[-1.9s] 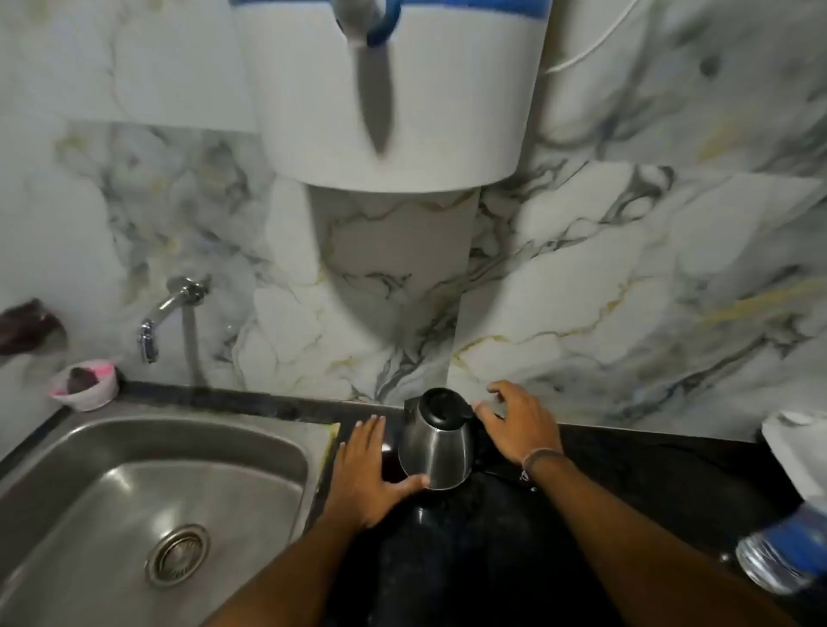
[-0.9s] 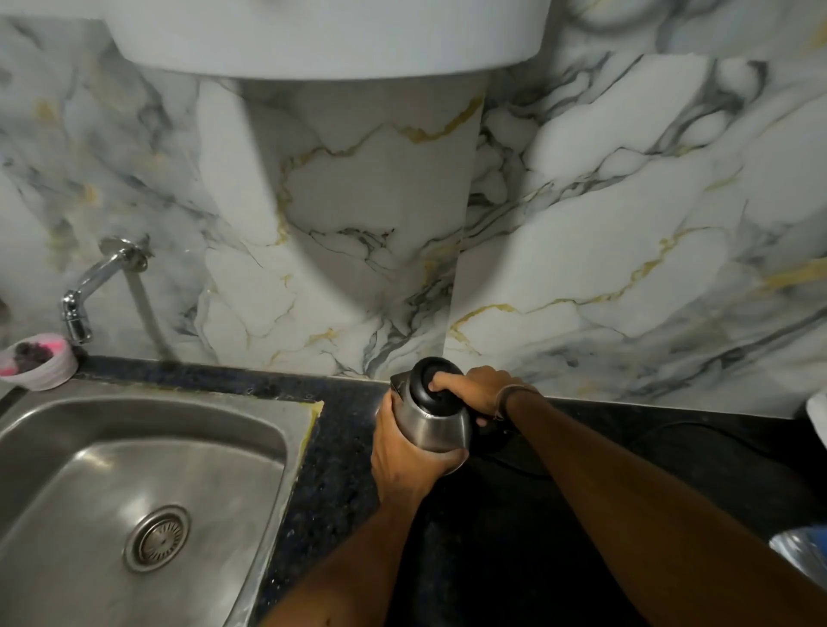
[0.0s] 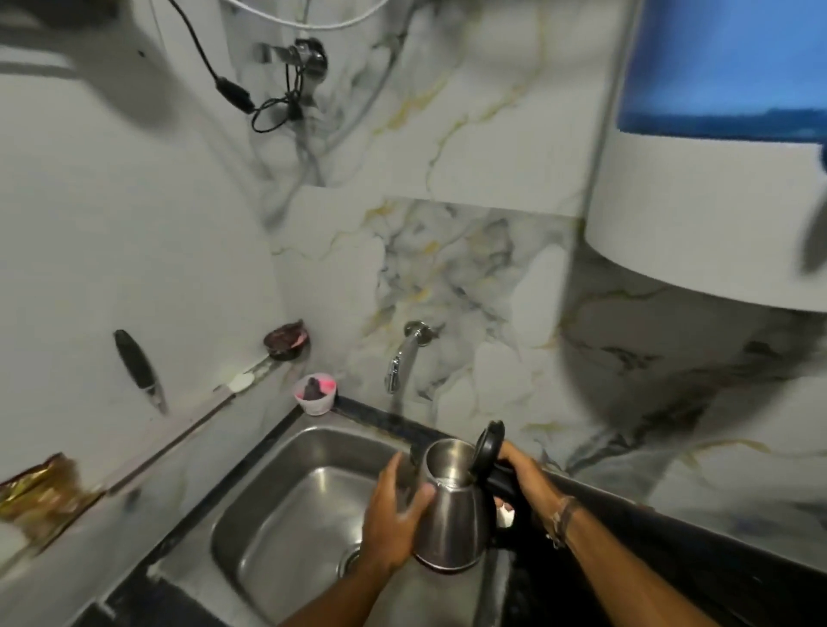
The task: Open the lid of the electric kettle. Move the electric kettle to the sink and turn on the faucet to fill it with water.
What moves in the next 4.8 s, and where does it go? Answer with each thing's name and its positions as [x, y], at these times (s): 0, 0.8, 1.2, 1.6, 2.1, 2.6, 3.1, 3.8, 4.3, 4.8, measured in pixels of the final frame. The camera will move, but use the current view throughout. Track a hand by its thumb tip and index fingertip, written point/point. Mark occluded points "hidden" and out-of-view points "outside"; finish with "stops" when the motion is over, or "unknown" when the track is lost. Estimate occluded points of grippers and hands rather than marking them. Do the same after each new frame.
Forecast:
stainless steel electric kettle: [452, 508] [387, 443] [375, 432] [374, 439] [369, 442] [373, 443] [371, 445] [366, 443] [368, 445] [373, 449]
left hand: [444, 487]/[406, 453] [403, 376]/[385, 385] [405, 383]/[392, 384] [399, 386]/[388, 384] stops
right hand: [486, 446]/[470, 477] [417, 395]/[409, 432] [404, 388]/[398, 419] [405, 391]/[404, 420] [402, 394]/[398, 430] [408, 397]/[401, 430] [407, 398]/[398, 428] [399, 394]/[391, 424] [402, 398]/[391, 422] [408, 403]/[395, 427]

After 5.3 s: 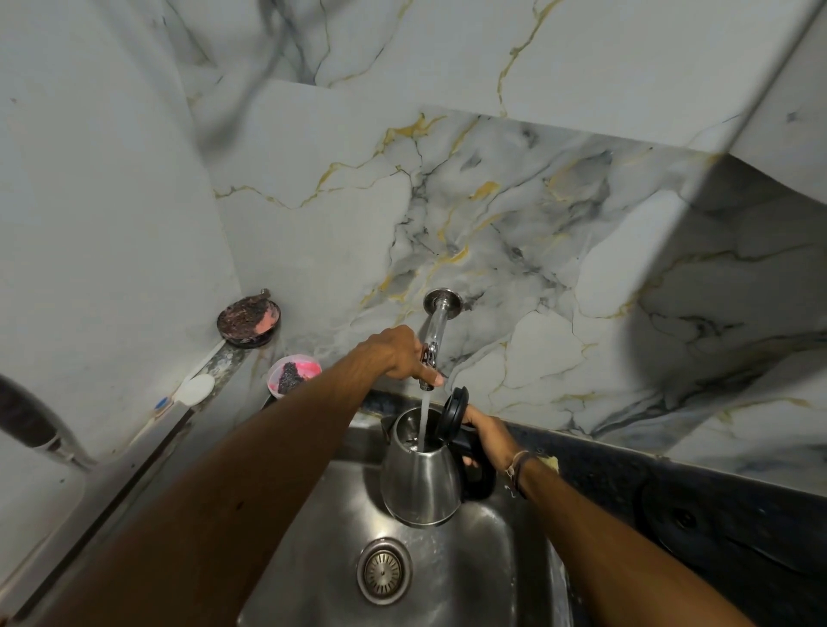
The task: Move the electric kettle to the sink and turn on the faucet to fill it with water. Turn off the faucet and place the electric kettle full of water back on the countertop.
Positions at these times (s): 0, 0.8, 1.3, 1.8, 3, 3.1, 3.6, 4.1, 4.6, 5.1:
stainless steel electric kettle: [423, 471] [422, 470] [424, 473] [423, 473] [541, 535] [575, 548] [768, 572] [762, 524] [734, 512] [735, 508]
left hand: [445, 384]/[416, 374] [444, 384]/[415, 374] [445, 383]/[414, 375] [454, 372]/[412, 367] [569, 609]/[491, 490] [607, 625]/[514, 495] outside/[722, 523] [802, 585]/[723, 487] [772, 564]/[672, 481] [783, 563]/[676, 478]
right hand: [454, 403]/[440, 435] [455, 403]/[441, 434] [455, 405]/[441, 435] [451, 408]/[441, 438] [604, 481]/[577, 512] [636, 495]/[610, 522] [786, 531]/[775, 552] [773, 486]/[761, 501] [748, 479]/[756, 502] [749, 474]/[746, 495]

